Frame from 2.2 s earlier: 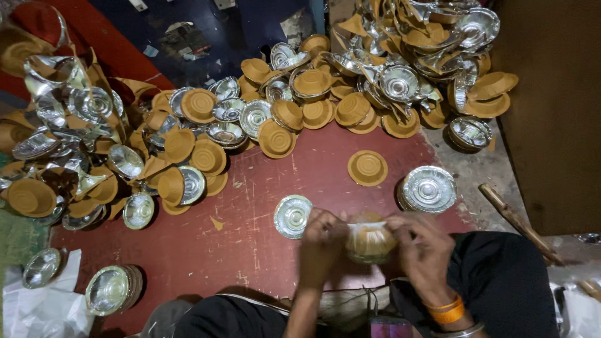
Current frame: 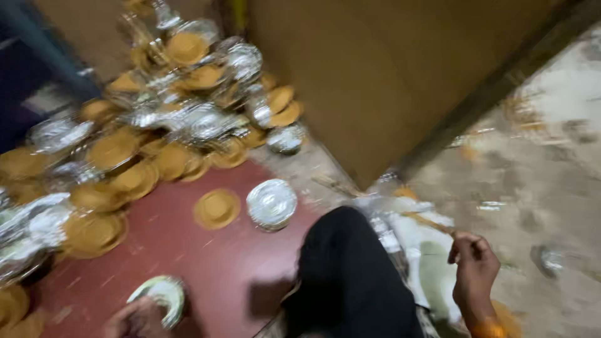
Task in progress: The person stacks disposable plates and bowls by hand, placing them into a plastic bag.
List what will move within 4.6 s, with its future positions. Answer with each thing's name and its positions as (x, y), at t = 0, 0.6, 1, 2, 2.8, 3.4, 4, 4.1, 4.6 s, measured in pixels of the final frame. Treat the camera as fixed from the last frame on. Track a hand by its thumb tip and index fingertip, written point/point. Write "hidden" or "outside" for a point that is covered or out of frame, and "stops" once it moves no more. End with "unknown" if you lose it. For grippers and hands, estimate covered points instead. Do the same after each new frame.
short stack of foil bowls: (158, 300) (158, 300) (158, 300) (227, 239) hidden hidden hidden hidden hidden
tall stack of foil-lined paper bowls: (271, 204) (271, 204) (271, 204) (245, 217) (204, 315) (208, 316) (199, 316) (198, 314) (180, 315)
left hand: (164, 306)/(144, 313) outside outside (182, 331)/(164, 315) (181, 332)/(145, 329) outside/(150, 335) outside/(131, 334) outside/(131, 334) outside
right hand: (455, 240)/(452, 237) outside outside (216, 242)/(213, 223) (182, 314)/(184, 287) (185, 307)/(171, 310) (194, 307)/(183, 306) (195, 305)/(180, 306) (197, 312)/(186, 316)

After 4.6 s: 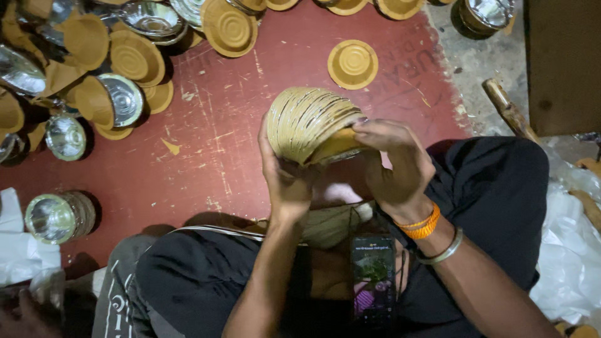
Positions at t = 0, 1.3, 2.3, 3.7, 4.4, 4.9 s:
tall stack of foil-lined paper bowls: (315, 125) (303, 126) (305, 123) (254, 116) stops
clear plastic bag: hidden hidden hidden (573, 195) (317, 158) (334, 164)
left hand: (325, 154)/(272, 110) (311, 150)/(252, 111) (309, 144)/(250, 110) (282, 135)/(252, 123) (310, 128)/(316, 125) (317, 138)/(315, 131)
right hand: (370, 139)/(365, 136) (366, 151)/(351, 140) (366, 146)/(351, 121) (571, 189)/(587, 180) (342, 163)/(341, 143) (332, 142)/(338, 134)

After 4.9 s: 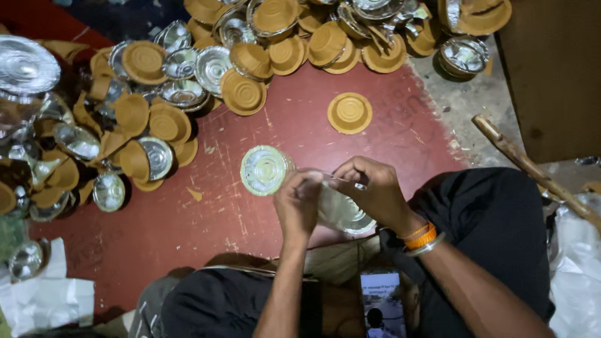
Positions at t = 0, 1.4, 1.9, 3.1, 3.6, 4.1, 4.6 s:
small stack of foil-lined paper bowls: (349, 210) (349, 210) hidden (350, 202) (345, 200) (344, 206) (336, 212)
clear plastic bag: (338, 201) (329, 206) (325, 176) (348, 190) (341, 196) (338, 203) (328, 208)
left hand: (321, 180)/(318, 173) (283, 171)/(298, 169) (296, 172)/(305, 168) (337, 178)/(335, 173) (332, 186)/(326, 184) (323, 179)/(317, 181) (315, 177)/(312, 181)
right hand: (334, 182)/(338, 174) (345, 178)/(344, 190) (351, 186)/(344, 142) (345, 159)/(341, 165) (338, 198)/(332, 191) (337, 186)/(328, 174) (345, 192)/(336, 182)

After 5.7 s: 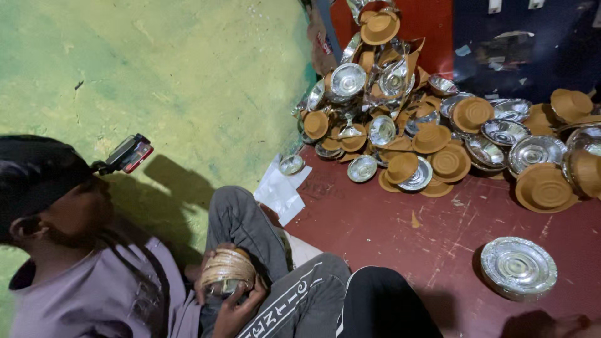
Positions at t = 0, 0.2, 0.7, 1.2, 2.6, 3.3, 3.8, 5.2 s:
clear plastic bag: hidden hidden hidden hidden (570, 326) outside outside hidden
left hand: (238, 281)/(252, 274) (235, 283)/(250, 275) (226, 284)/(247, 278) (224, 282)/(246, 277) (428, 291)/(421, 273) outside outside outside
right hand: (566, 304)/(574, 299) (562, 295)/(566, 295) (578, 300)/(566, 306) (593, 307)/(564, 318) outside outside outside outside

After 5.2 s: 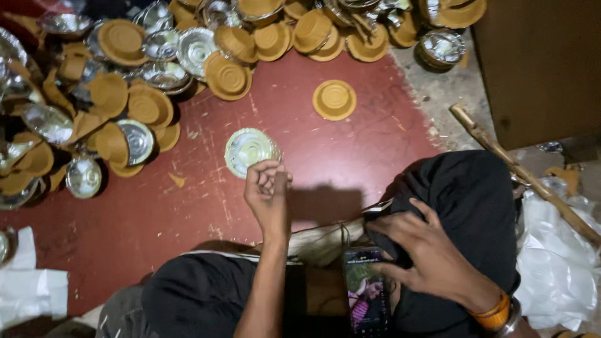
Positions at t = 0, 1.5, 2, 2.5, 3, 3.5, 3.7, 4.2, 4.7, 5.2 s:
tall stack of foil-lined paper bowls: (252, 153) (243, 156) (276, 144) (283, 162) (304, 161) (299, 163) (300, 162) (291, 158) (282, 152) (279, 154)
single brown paper bowl: (333, 100) (312, 117) (322, 128) hidden hidden hidden hidden hidden hidden hidden
left hand: (282, 169)/(277, 165) (243, 163)/(235, 173) (261, 155)/(268, 144) (271, 162)/(258, 143) (320, 193)/(293, 152) (314, 184)/(285, 151) (316, 191)/(281, 153) (307, 184)/(270, 150) (284, 179)/(243, 143) (286, 167)/(238, 143)
right hand: (376, 269)/(371, 224) (301, 154)/(307, 114) (315, 124)/(320, 103) (322, 132)/(319, 119) (336, 139)/(334, 139) (324, 147)/(328, 133) (326, 147)/(321, 139) (324, 155)/(325, 153) (337, 168)/(317, 153) (334, 166)/(320, 157)

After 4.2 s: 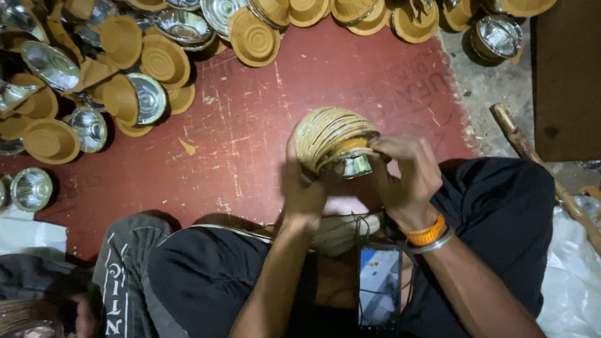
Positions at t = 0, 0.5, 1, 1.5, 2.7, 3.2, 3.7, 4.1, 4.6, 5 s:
tall stack of foil-lined paper bowls: (336, 142) (330, 135) (327, 136) (328, 136) (325, 134) (283, 124) (272, 131) stops
clear plastic bag: hidden hidden hidden hidden hidden hidden (593, 310) (568, 187) (370, 178) (371, 180)
left hand: (344, 172)/(309, 127) (321, 163)/(286, 116) (327, 151)/(281, 115) (325, 155)/(281, 113) (328, 149)/(282, 103) (283, 133)/(273, 126) (290, 145)/(265, 126) (361, 154)/(368, 151) (355, 156)/(365, 153) (353, 162)/(350, 156)
right hand: (375, 145)/(380, 144) (386, 162)/(370, 143) (382, 159)/(373, 147) (379, 161)/(366, 143) (369, 159)/(361, 137) (372, 169)/(372, 139) (559, 316)/(583, 313) (600, 185)/(595, 180) (394, 160)/(413, 125) (378, 161)/(376, 157)

